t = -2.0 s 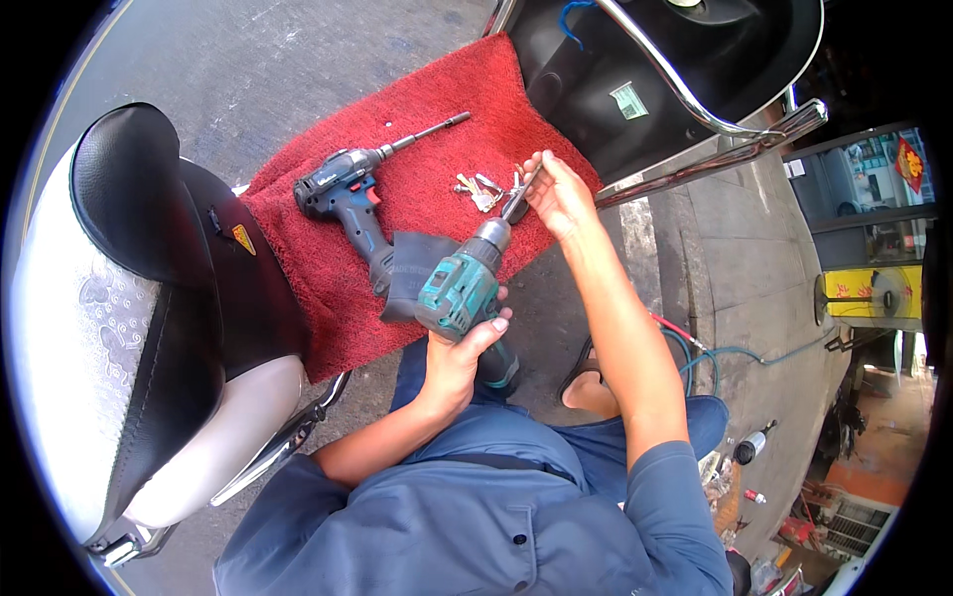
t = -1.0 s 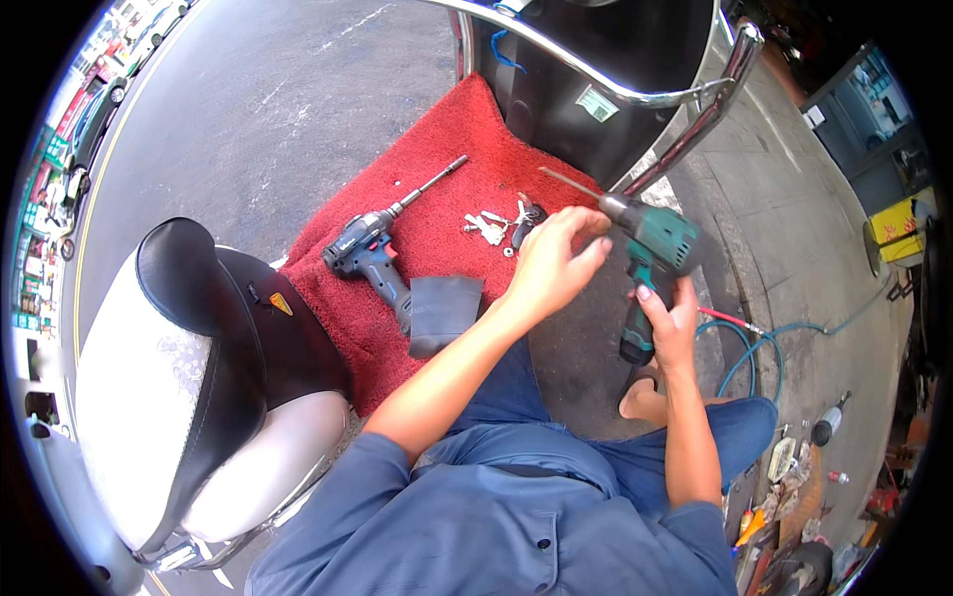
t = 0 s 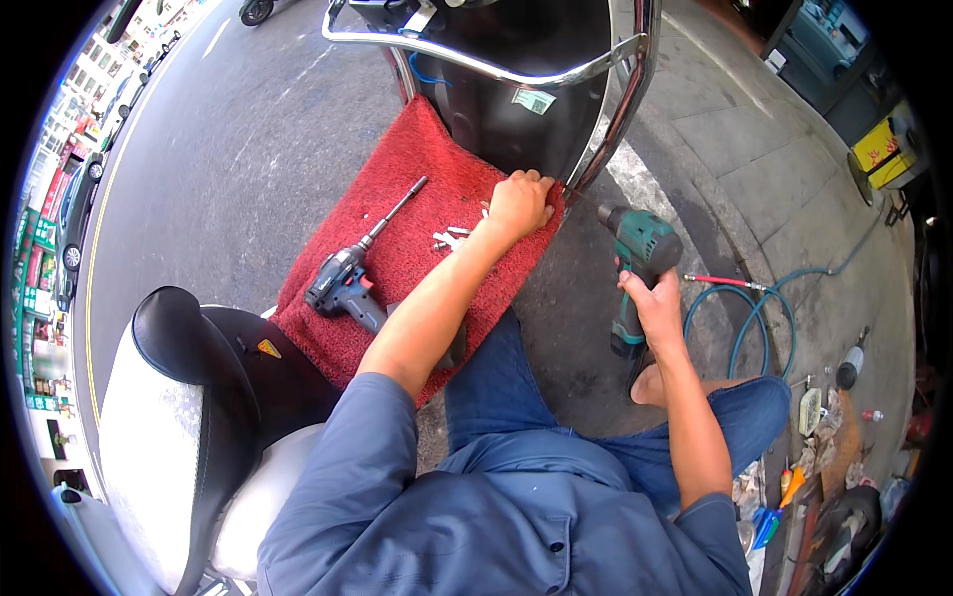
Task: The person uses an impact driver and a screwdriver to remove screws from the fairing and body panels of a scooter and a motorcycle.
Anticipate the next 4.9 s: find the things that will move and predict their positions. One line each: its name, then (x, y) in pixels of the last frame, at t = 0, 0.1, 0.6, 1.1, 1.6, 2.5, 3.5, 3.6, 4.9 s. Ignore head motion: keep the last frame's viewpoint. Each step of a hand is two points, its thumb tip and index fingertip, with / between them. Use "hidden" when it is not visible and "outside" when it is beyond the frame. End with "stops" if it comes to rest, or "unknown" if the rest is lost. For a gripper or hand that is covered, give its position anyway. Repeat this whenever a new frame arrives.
teal cordless drill: (643, 250) (641, 249) (623, 245) (525, 280) (520, 286) (518, 286) (519, 281) (519, 281) (516, 309)
left hand: (550, 208)/(548, 183) (551, 214)/(551, 189) (557, 219)/(558, 196) (558, 211)/(550, 195) (554, 219)/(553, 195) (552, 220)/(554, 198) (559, 221)/(555, 196) (558, 221)/(555, 196) (553, 184)/(547, 170)
right hand: (626, 275)/(632, 253) (625, 277)/(632, 255) (604, 275)/(620, 252) (540, 314)/(553, 245) (535, 322)/(547, 254) (528, 320)/(545, 254) (518, 310)/(552, 247) (517, 310)/(552, 247) (533, 339)/(541, 271)

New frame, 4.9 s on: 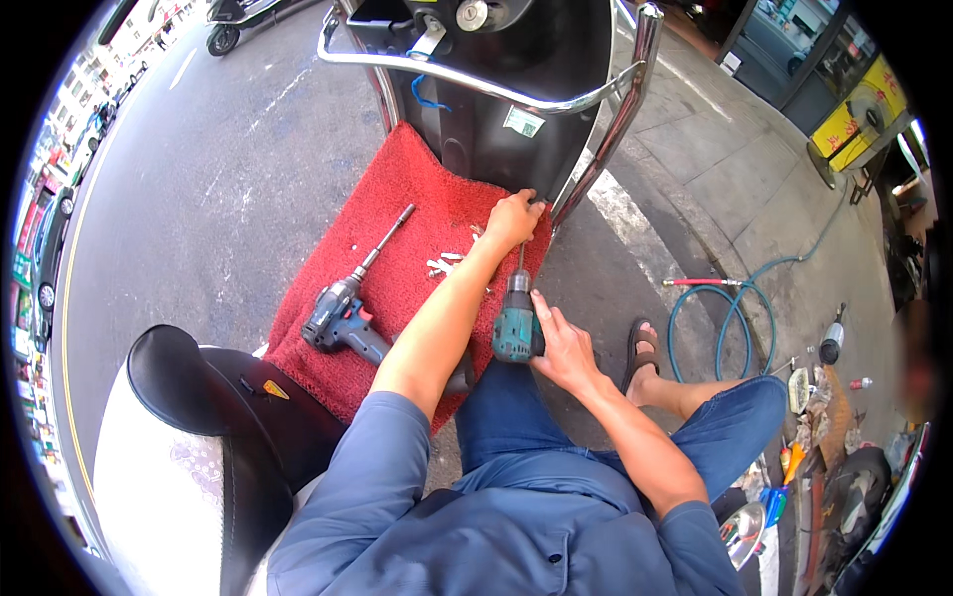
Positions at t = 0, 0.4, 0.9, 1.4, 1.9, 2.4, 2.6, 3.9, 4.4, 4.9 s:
teal cordless drill: (517, 328) (616, 333) (706, 232) (688, 223) (701, 272) (703, 122) (673, 78) (557, 160) (552, 189) (545, 195)
left hand: (538, 204)/(529, 191) (521, 218)/(524, 204) (520, 273)/(510, 238) (516, 287)/(496, 252) (582, 293)/(552, 275) (618, 235)/(595, 271) (671, 173)/(648, 201) (587, 183)/(572, 199) (596, 213)/(585, 231) (561, 201)/(551, 220)
right hand: (534, 356)/(539, 288) (616, 369)/(626, 303) (698, 236)/(684, 243) (686, 223)/(676, 230) (695, 269)/(689, 275) (702, 120)/(699, 134) (675, 77)/(674, 89) (569, 162)/(559, 173) (565, 191)/(564, 200) (561, 194)/(558, 205)

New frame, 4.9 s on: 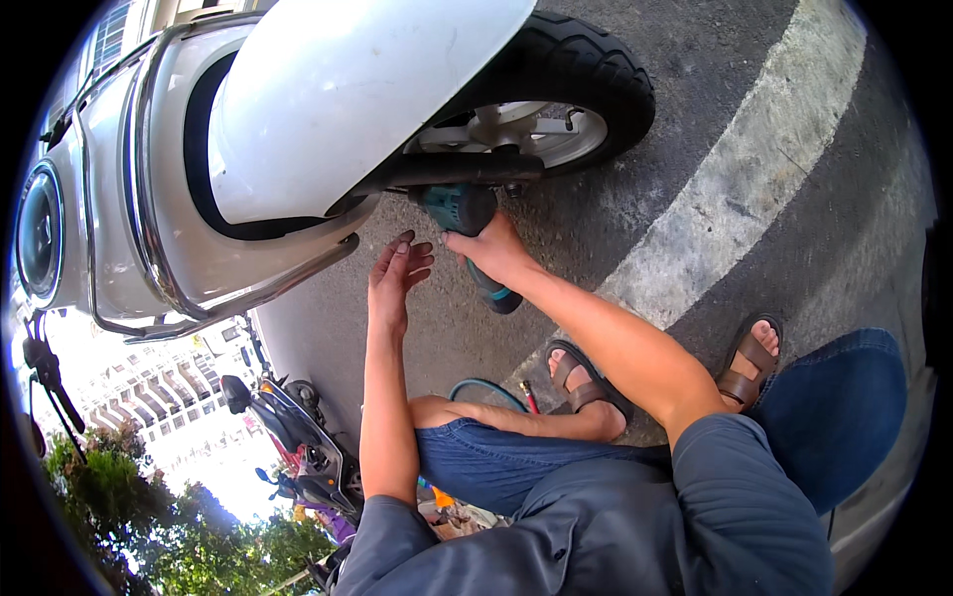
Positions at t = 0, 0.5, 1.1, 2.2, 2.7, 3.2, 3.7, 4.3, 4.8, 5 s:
teal cordless drill: (463, 213) (481, 214) (518, 238) (478, 283) (490, 246) (500, 231) (499, 227) (494, 231) stops
left hand: (404, 246)/(413, 235) (394, 246)/(404, 235) (429, 202)/(442, 188) (456, 301)/(465, 271) (473, 260)/(479, 236) (481, 246)/(487, 222) (482, 242)/(487, 218) (482, 241)/(487, 217) (485, 241)/(490, 227) (485, 242)/(491, 226)
right hand: (448, 239)/(457, 237) (457, 236)/(460, 234) (508, 262)/(512, 243) (390, 227)/(404, 215) (395, 196)/(408, 193) (400, 186)/(414, 181) (400, 183)/(413, 181) (397, 188)/(412, 185) stops

